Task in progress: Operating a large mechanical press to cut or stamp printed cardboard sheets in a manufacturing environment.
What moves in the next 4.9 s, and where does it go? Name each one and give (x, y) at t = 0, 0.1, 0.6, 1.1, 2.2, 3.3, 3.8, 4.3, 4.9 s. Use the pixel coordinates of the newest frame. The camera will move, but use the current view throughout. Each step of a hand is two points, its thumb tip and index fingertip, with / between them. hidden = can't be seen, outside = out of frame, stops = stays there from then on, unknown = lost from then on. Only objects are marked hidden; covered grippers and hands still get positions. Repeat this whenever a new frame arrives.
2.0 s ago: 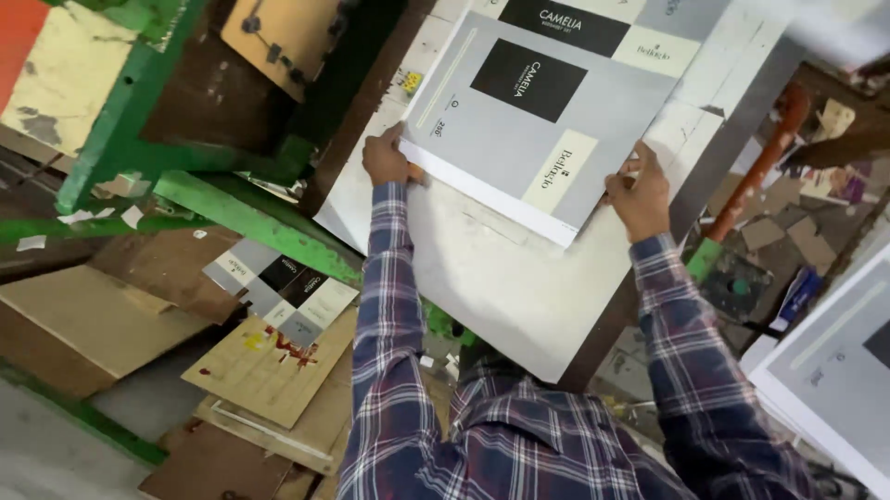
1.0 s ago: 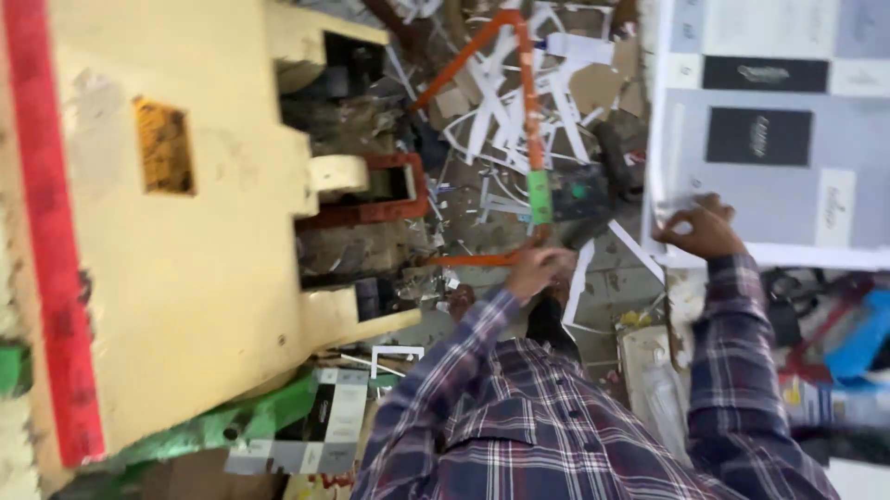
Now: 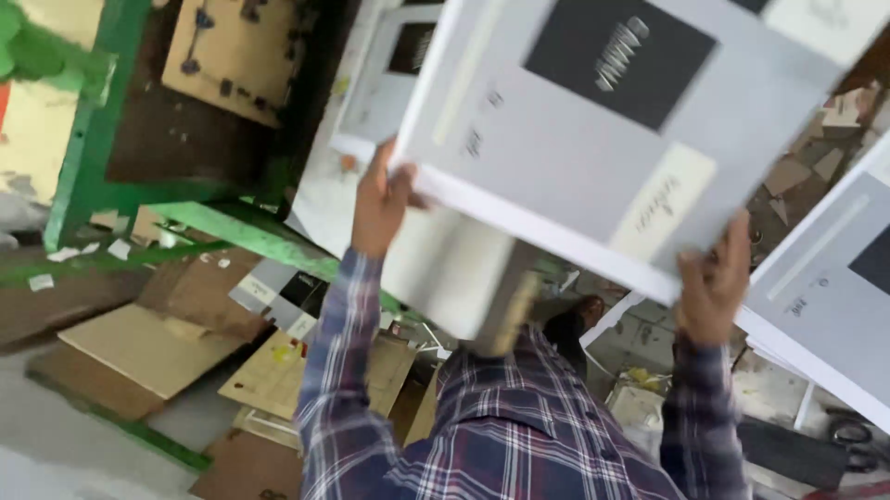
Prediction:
grey printed cardboard sheet: (626, 97) (530, 75) (478, 67) hidden hidden hidden hidden hidden hidden
grey printed cardboard sheet: (837, 278) (837, 278) (837, 278) outside (797, 164) hidden hidden hidden (448, 63)
grey printed cardboard sheet: hidden hidden hidden hidden outside outside outside outside (683, 120)
left hand: (412, 164)/(404, 132) (386, 138)/(378, 109) (346, 128)/(347, 105) (486, 227)/(496, 216) (551, 241)/(562, 202) (378, 251)/(387, 236) (697, 296)/(703, 297) (813, 333)/(814, 327) (464, 152)/(463, 128)
right hand: (680, 246)/(733, 205) (628, 191)/(679, 150) (623, 171)/(635, 140) (752, 314)/(780, 318) (766, 341)/(807, 323) (737, 282)/(789, 276) (799, 326)/(821, 332) (843, 343)/(853, 340) (743, 233)/(810, 201)

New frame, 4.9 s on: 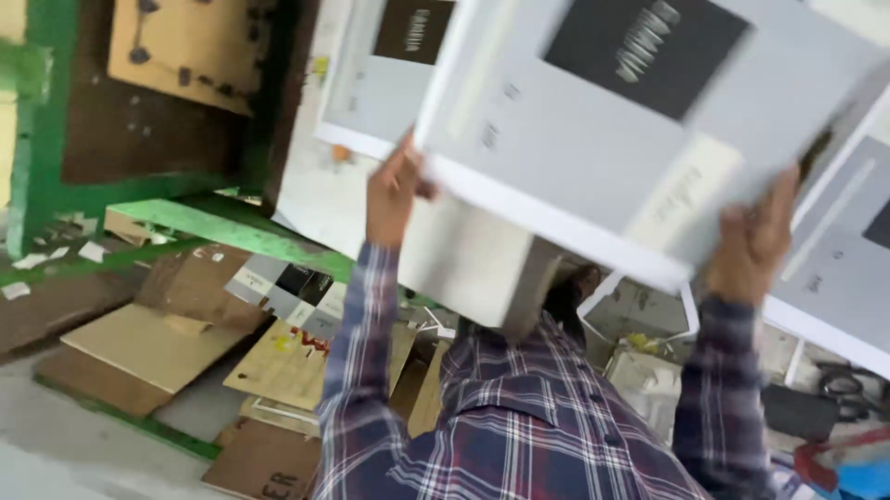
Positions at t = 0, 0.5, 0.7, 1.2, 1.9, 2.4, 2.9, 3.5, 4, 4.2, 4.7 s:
grey printed cardboard sheet: (647, 97) (382, 62) (260, 86) hidden hidden hidden hidden hidden hidden hidden hidden
grey printed cardboard sheet: (841, 250) outside outside outside outside (573, 25) (387, 14) hidden hidden hidden (407, 63)
grey printed cardboard sheet: hidden hidden hidden hidden (847, 231) (847, 231) (847, 231) (847, 231) outside outside (700, 80)
left hand: (420, 158)/(416, 130) (265, 133)/(264, 130) (178, 174)/(175, 151) (586, 234)/(593, 227) (774, 291)/(789, 273) (395, 139)/(393, 104) (309, 152)/(284, 126) (593, 235)/(599, 229) (789, 296)/(787, 296) (662, 226)/(664, 205) (441, 152)/(433, 118)
right hand: (721, 206)/(785, 166) (427, 105)/(424, 74) (533, 146)/(515, 127) (765, 291)/(783, 291) (858, 326)/outside (679, 144)/(722, 92) (577, 105)/(572, 73) (768, 295)/(796, 289) (835, 314)/(852, 306) (773, 361)/(820, 354) (735, 216)/(796, 158)

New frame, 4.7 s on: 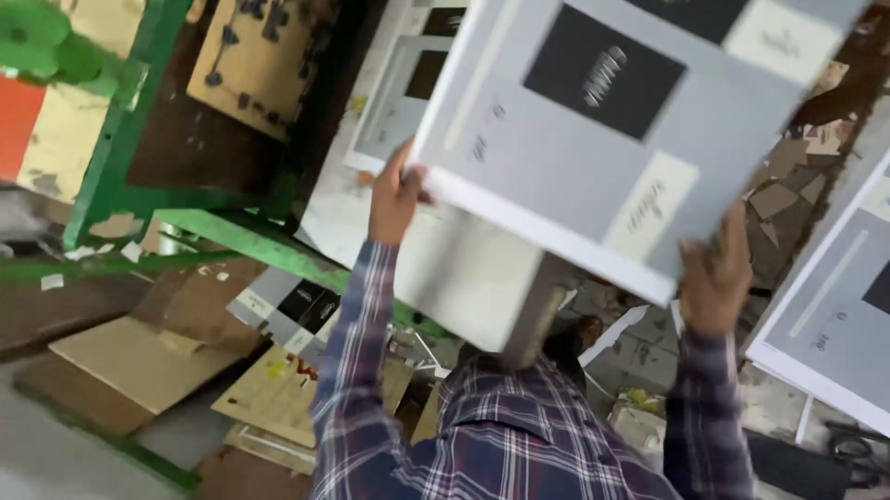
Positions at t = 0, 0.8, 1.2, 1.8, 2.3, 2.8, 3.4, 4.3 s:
grey printed cardboard sheet: (619, 104) (286, 63) (286, 63) (286, 63) (286, 63) hidden hidden hidden
grey printed cardboard sheet: (837, 299) (837, 299) (837, 299) outside (684, 154) (448, 81) hidden hidden
grey printed cardboard sheet: hidden hidden hidden hidden (814, 321) (814, 321) (815, 320) (877, 301)
left hand: (425, 170)/(420, 140) (315, 292)/(339, 284) (615, 271)/(618, 263) (743, 313)/(752, 293) (462, 235)/(463, 194) (352, 183)/(336, 159) (488, 256)/(500, 245) (658, 297)/(655, 277)
right hand: (683, 244)/(732, 195) (740, 274)/(788, 265) (742, 349)/(769, 343) (814, 330)/(827, 328) (707, 307)/(739, 281) (532, 185)/(541, 157) (760, 344)/(807, 344) (772, 430)/(820, 437)

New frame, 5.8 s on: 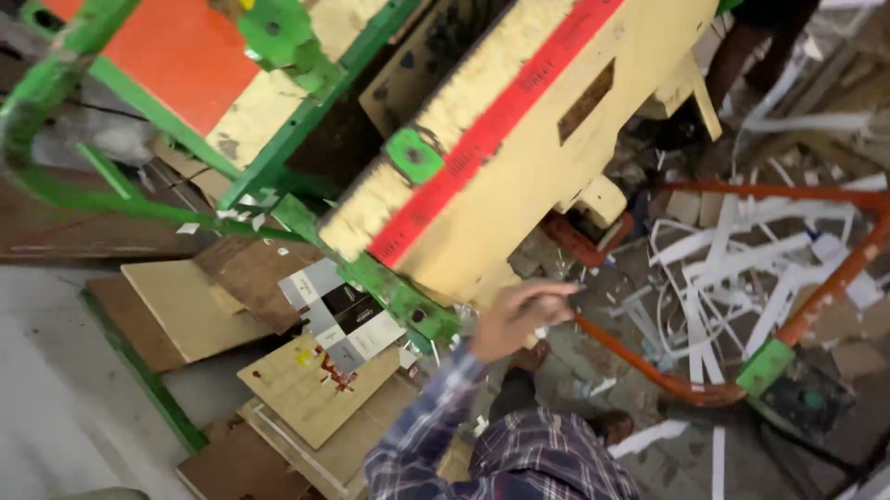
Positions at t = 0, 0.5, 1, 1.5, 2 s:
grey printed cardboard sheet: hidden outside outside (708, 149) (554, 111)
left hand: (555, 307)/(572, 295) (854, 413)/(848, 410) (824, 460)/(825, 450) (522, 187)/(519, 159) (447, 179)/(446, 155)

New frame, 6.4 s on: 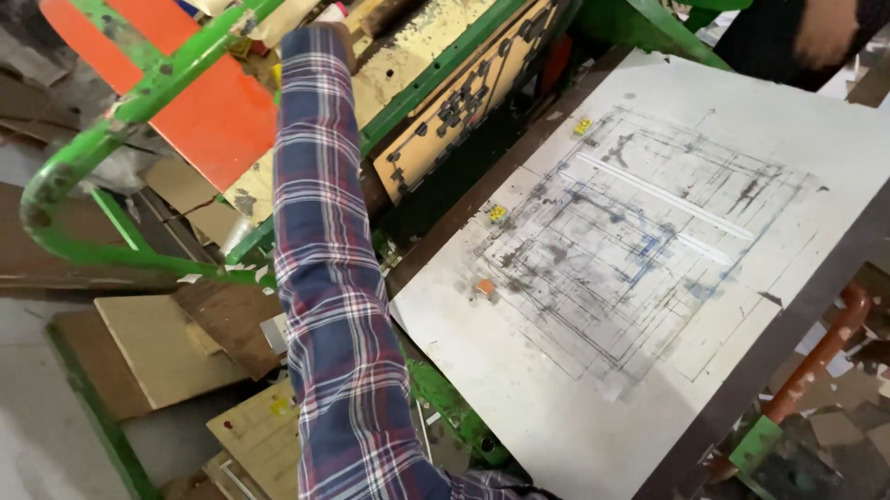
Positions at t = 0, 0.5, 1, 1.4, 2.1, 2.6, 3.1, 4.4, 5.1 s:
grey printed cardboard sheet: hidden hidden outside outside outside (640, 264) (592, 251) hidden hidden

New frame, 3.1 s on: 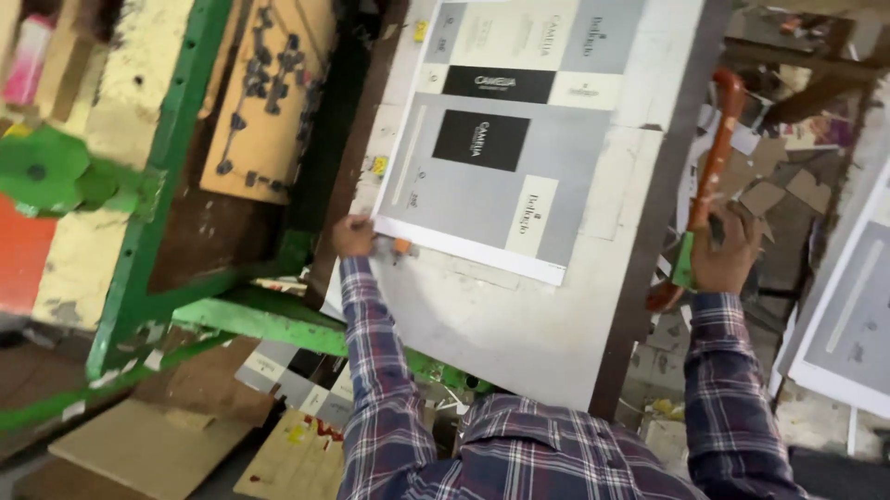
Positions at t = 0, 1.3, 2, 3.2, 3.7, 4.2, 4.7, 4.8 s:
grey printed cardboard sheet: (851, 299) outside (774, 282) (518, 112) hidden hidden hidden hidden
left hand: (372, 222)/(367, 217) (710, 372)/(712, 371) (675, 322)/(676, 303) (376, 184)/(375, 168) (427, 348)/(427, 330) (727, 387)/(731, 387) (763, 409)/(760, 417) (766, 409)/(760, 415)
right hand: (696, 226)/(707, 211) (814, 386)/(819, 382) (804, 464)/(840, 457) (567, 234)/(586, 195) (772, 353)/(819, 346) (803, 410)/(816, 403) (811, 414)/(839, 407) (815, 417)/(825, 415)

